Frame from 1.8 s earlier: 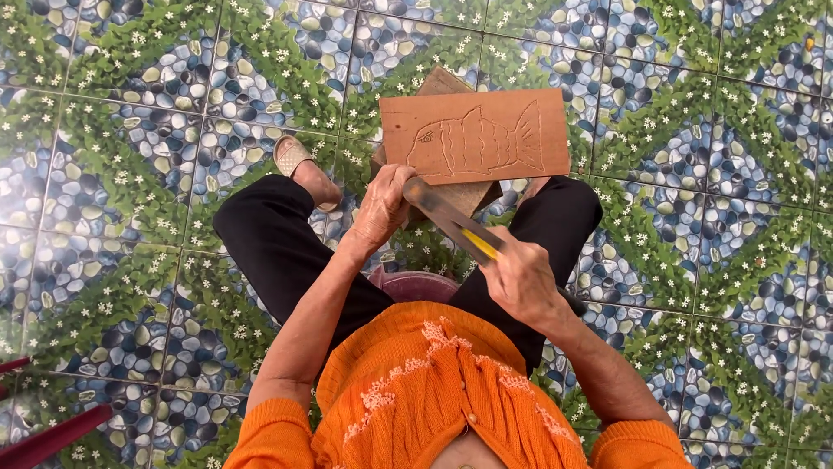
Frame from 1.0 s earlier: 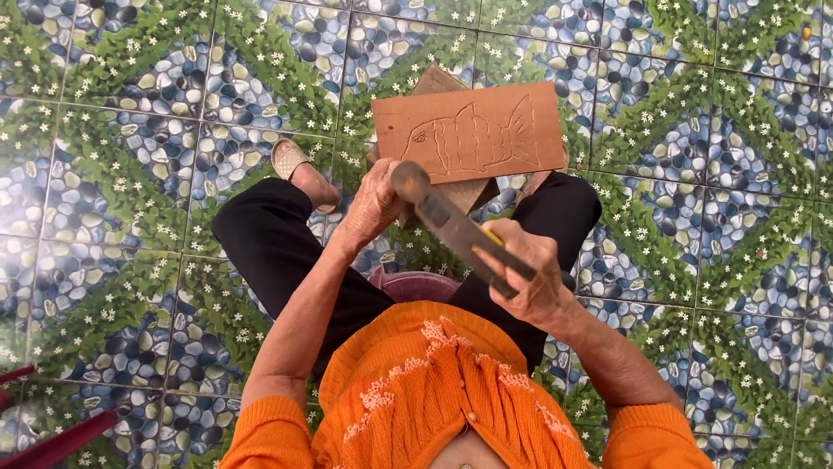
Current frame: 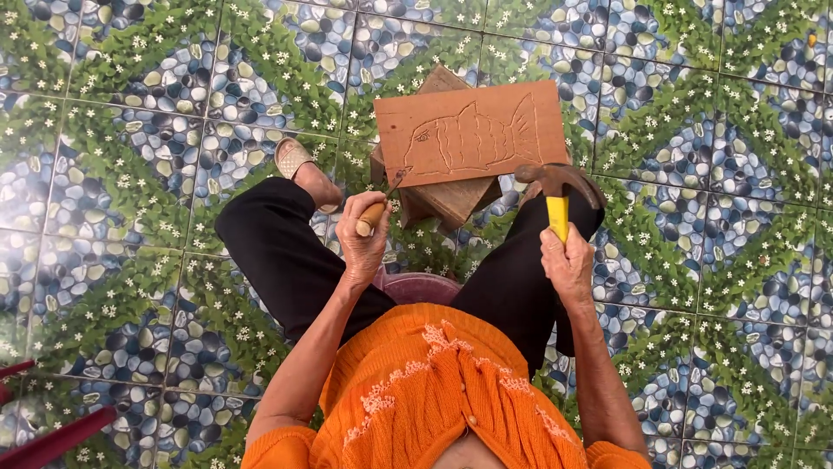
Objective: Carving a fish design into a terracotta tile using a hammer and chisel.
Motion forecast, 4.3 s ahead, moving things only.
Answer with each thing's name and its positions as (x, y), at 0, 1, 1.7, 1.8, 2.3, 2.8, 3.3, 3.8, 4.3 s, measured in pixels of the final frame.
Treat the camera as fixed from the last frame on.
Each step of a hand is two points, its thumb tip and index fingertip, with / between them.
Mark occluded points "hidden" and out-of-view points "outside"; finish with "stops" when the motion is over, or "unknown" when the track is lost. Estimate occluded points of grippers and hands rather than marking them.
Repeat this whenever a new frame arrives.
claw hammer with yellow and black handle: (557, 215) (567, 210) (566, 209) (566, 209) (565, 209) (540, 252) (524, 259) (516, 250) (558, 247)
wooden-handled chisel: (379, 205) (445, 201) (444, 199) (444, 199) (444, 201) (447, 190) (446, 190) (442, 188) (413, 141)
left hand: (390, 205)/(384, 195) (455, 208)/(459, 199) (457, 210)/(458, 198) (457, 208)/(457, 198) (454, 210)/(459, 201) (454, 197)/(458, 185) (454, 197)/(457, 186) (455, 197)/(458, 188) (430, 154)/(416, 139)
right hand: (546, 229)/(545, 242) (554, 224)/(550, 235) (554, 223)/(549, 234) (554, 224)/(549, 234) (552, 224)/(548, 235) (533, 264)/(536, 266) (510, 274)/(517, 271) (506, 268)/(513, 269) (544, 258)/(540, 272)

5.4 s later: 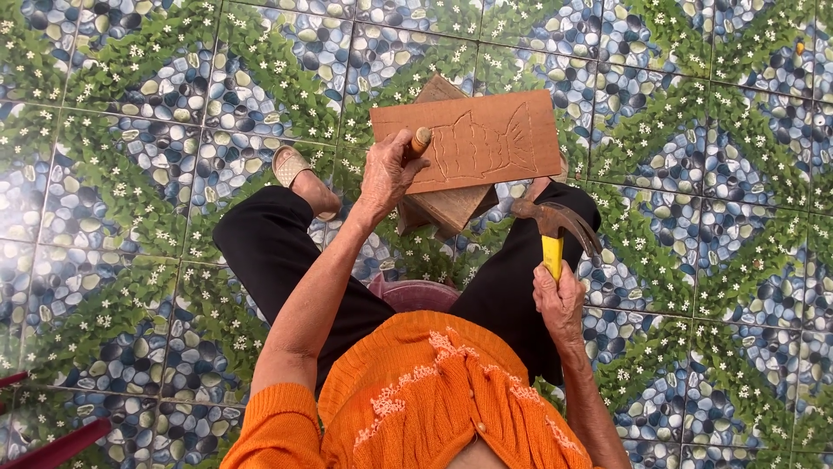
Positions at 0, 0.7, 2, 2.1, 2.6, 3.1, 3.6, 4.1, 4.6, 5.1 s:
claw hammer with yellow and black handle: (552, 254) (506, 171) (566, 143) (568, 141) (557, 145) (573, 166) (574, 172) (576, 201) (570, 190) (592, 202)
wooden-handled chisel: (415, 147) (420, 150) (348, 186) (358, 194) (362, 178) (364, 128) (361, 117) (352, 103) (370, 133) (353, 130)
terracotta tile with carved fish: (466, 141) (466, 141) (461, 141) (459, 141) (460, 141) (477, 134) (476, 135) (468, 140) (470, 143) (471, 159)
left hand: (429, 161)/(414, 152) (433, 163)/(426, 149) (351, 168)/(345, 174) (365, 176)/(359, 180) (372, 169)/(365, 168) (378, 113)/(365, 112) (375, 113)/(365, 107) (352, 82)/(348, 88) (364, 110)/(361, 116) (365, 117)/(350, 113)
right hand: (540, 264)/(537, 280) (497, 191)/(495, 192) (550, 149)/(538, 159) (543, 143)/(542, 152) (544, 147)/(541, 155) (558, 171)/(555, 177) (562, 175)/(560, 183) (563, 199)/(556, 208) (560, 189)/(552, 197) (574, 204)/(569, 210)

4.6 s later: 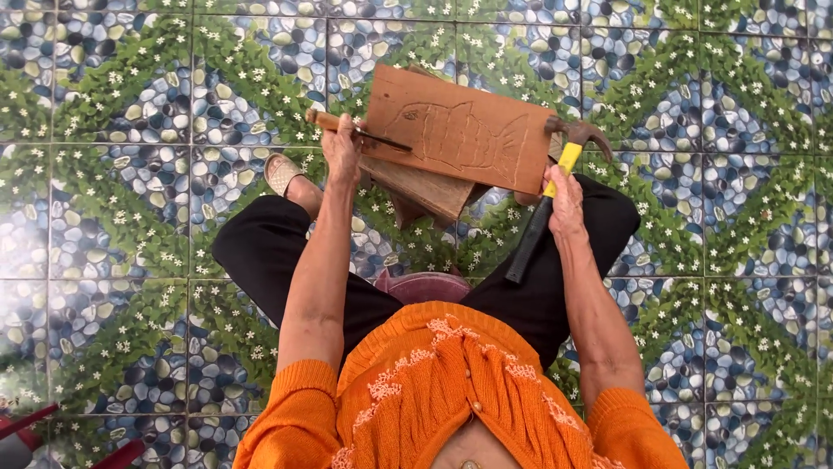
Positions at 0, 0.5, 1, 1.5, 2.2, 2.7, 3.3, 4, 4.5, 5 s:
claw hammer with yellow and black handle: (565, 164) (587, 174) (610, 177) (616, 179) (617, 180) (618, 178) (585, 175) (451, 125) (446, 118) (437, 124)
wooden-handled chisel: (355, 132) (336, 132) (352, 136) (360, 135) (363, 135) (364, 135) (373, 139) (384, 131) stops
terracotta tile with carved fish: (457, 129) (458, 146) stops
left hand: (346, 109)/(345, 115) (346, 118)/(331, 115) (367, 130)/(356, 127) (378, 133)/(366, 128) (379, 133)/(367, 131) (381, 134)/(368, 131) (391, 142)/(375, 141) (401, 140)/(386, 138) (404, 141)/(387, 136) (405, 138)/(387, 130)
right hand: (554, 164)/(547, 173) (569, 178)/(565, 185) (604, 182)/(590, 194) (610, 185)/(596, 198) (610, 186)/(596, 198) (610, 186)/(596, 198) (573, 184)/(566, 200) (449, 148)/(449, 166) (451, 143)/(450, 153) (443, 146)/(445, 157)

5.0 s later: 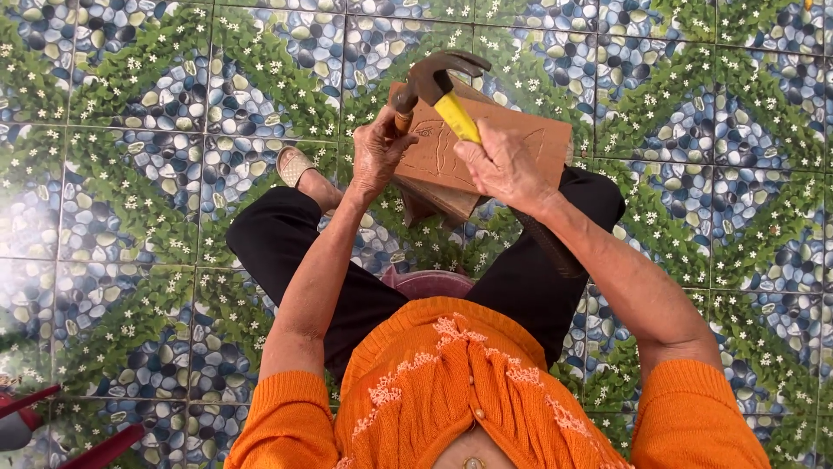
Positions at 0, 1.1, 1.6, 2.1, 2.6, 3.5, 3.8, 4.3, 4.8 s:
claw hammer with yellow and black handle: (458, 120) (473, 106) (472, 100) (476, 104) (473, 108) (532, 180) stops
wooden-handled chisel: (402, 125) (400, 126) (402, 125) (401, 126) (403, 125) (375, 145) (394, 143) (401, 141) (404, 142)
left hand: (423, 133)/(406, 125) (415, 136)/(399, 129) (416, 137)/(396, 129) (416, 136)/(399, 133) (419, 137)/(402, 132) (395, 149)/(383, 151) (406, 156)/(403, 145) stops
right hand: (463, 143)/(464, 153) (476, 134)/(473, 130) (474, 127)/(476, 132) (481, 127)/(483, 138) (481, 127)/(480, 139) (523, 199)/(519, 210) stops

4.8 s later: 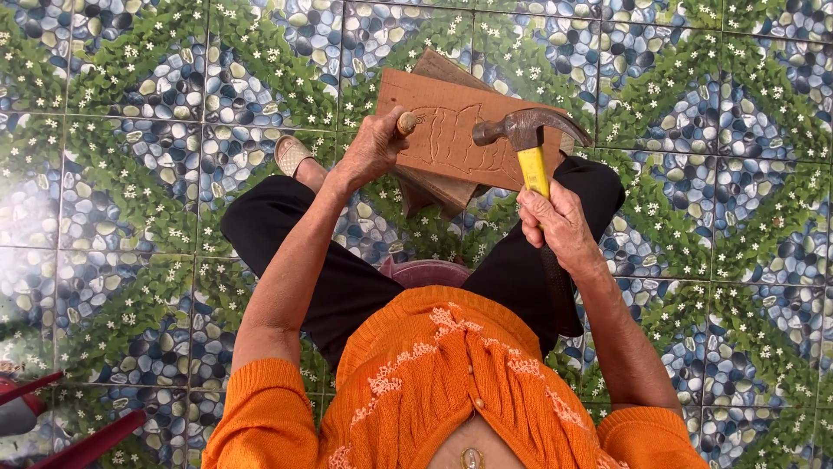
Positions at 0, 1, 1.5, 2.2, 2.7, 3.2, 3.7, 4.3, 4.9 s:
claw hammer with yellow and black handle: (532, 172) (516, 162) (517, 162) (523, 144) (505, 135) (527, 128) (544, 139) (542, 152) (543, 175)
wooden-handled chisel: (404, 129) (410, 133) (412, 131) (415, 130) (419, 129) (426, 128) (428, 131) (413, 121) (325, 147)
left hand: (409, 145)/(401, 135) (415, 147)/(414, 134) (414, 148)/(416, 132) (417, 145)/(416, 135) (420, 144)/(420, 137) (420, 142)/(428, 131) (418, 143)/(434, 129) (417, 140)/(412, 127) (334, 140)/(320, 137)
right hand: (526, 191)/(520, 203) (509, 186)/(506, 200) (509, 186)/(506, 200) (510, 166)/(507, 179) (498, 159)/(496, 171) (518, 152)/(511, 161) (531, 159)/(522, 170) (530, 171)/(521, 185) (532, 192)/(523, 204)

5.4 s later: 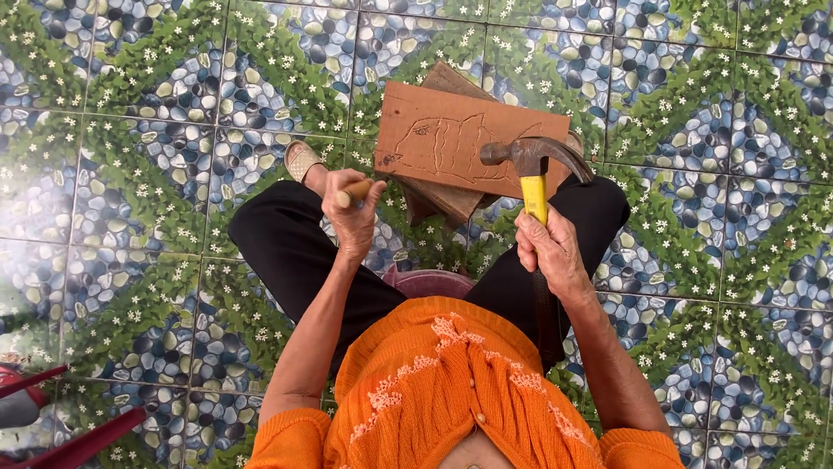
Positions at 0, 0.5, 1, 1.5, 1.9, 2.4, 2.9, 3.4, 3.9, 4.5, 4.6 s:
claw hammer with yellow and black handle: (534, 199) (530, 205) (527, 205) (528, 205) (526, 205) (508, 236) (469, 267) (461, 254) (471, 270) (513, 233) (523, 233)
wooden-handled chisel: (361, 189) (395, 199) (412, 208) (410, 207) (412, 207) (409, 203) (409, 194) (404, 191) (406, 192) (369, 188) (363, 188)
left hand: (385, 178)/(361, 182) (415, 196)/(400, 190) (423, 207)/(418, 204) (422, 205)/(415, 203) (424, 206)/(418, 203) (419, 198)/(412, 195) (417, 192)/(409, 189) (415, 191)/(406, 189) (415, 191)/(404, 188) (382, 185)/(369, 178) (379, 184)/(364, 177)
right hand: (524, 216)/(517, 225) (520, 221)/(514, 230) (517, 221)/(512, 231) (519, 222)/(513, 231) (517, 220)/(512, 230) (499, 250)/(497, 260) (471, 282)/(475, 277) (458, 270)/(468, 263) (470, 278)/(471, 272) (504, 249)/(503, 258) (515, 247)/(512, 258)

